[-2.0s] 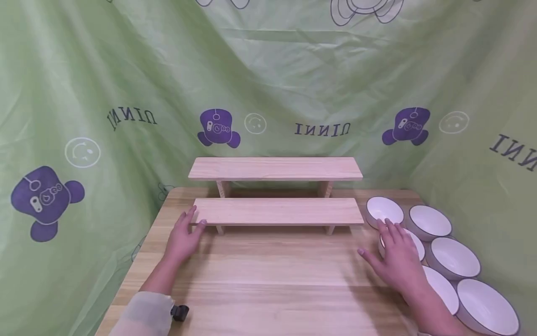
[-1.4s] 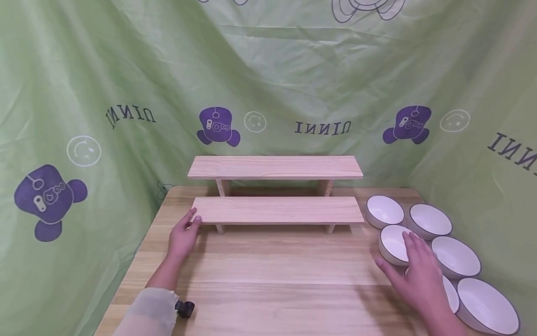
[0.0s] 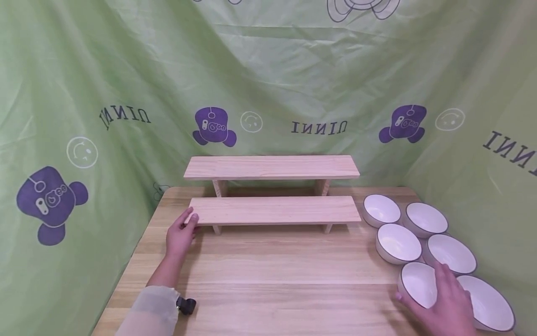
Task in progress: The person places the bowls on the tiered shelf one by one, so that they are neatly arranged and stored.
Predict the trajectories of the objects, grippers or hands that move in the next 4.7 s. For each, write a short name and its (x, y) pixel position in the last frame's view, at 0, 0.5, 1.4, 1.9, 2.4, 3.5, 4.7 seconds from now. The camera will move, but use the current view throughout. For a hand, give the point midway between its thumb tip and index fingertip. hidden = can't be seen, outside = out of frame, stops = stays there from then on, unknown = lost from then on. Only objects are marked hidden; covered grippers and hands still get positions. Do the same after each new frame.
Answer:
white bowl with dark rim: (422, 288) (421, 288) (419, 288) (412, 283) (400, 273) (371, 245) (332, 216)
right hand: (420, 281) (420, 281) (421, 285) (417, 284) (402, 274) (370, 244) (334, 217)

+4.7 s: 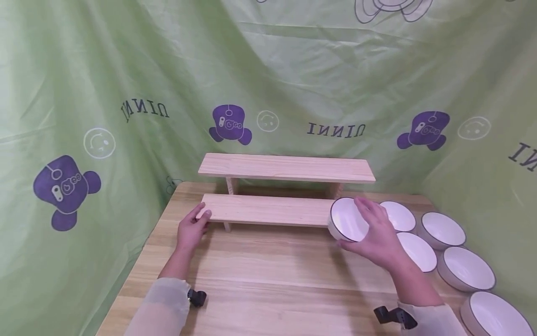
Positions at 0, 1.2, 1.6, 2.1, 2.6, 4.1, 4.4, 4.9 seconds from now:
white bowl with dark rim: (349, 221) (316, 196) (301, 190) (287, 180) (272, 171) (250, 155) (246, 154) (245, 155)
right hand: (348, 222) (314, 197) (300, 190) (286, 181) (272, 172) (250, 156) (246, 155) (244, 153)

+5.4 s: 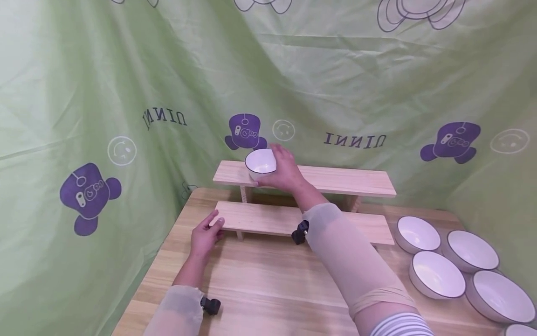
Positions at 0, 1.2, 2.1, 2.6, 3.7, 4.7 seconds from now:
right hand: (262, 163) (289, 172) (314, 185) (325, 191) (359, 214) (417, 246)

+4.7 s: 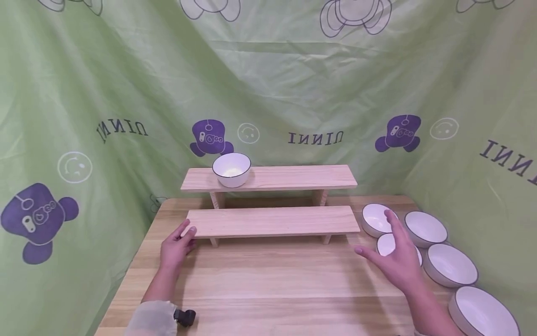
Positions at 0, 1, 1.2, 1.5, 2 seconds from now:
right hand: (375, 229) (404, 252) (407, 256) (420, 262) (441, 273)

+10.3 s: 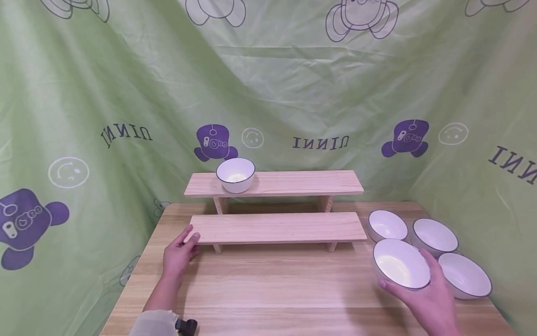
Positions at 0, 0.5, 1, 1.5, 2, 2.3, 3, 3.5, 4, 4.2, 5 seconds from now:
white bowl with dark rim: (401, 267) (394, 263) (385, 259) (376, 256) (364, 250) (357, 246) (345, 234) (336, 229) (330, 222) (328, 220) (319, 206)
right hand: (406, 267) (397, 262) (389, 259) (379, 255) (367, 249) (360, 244) (348, 232) (338, 226) (332, 220) (331, 217) (322, 203)

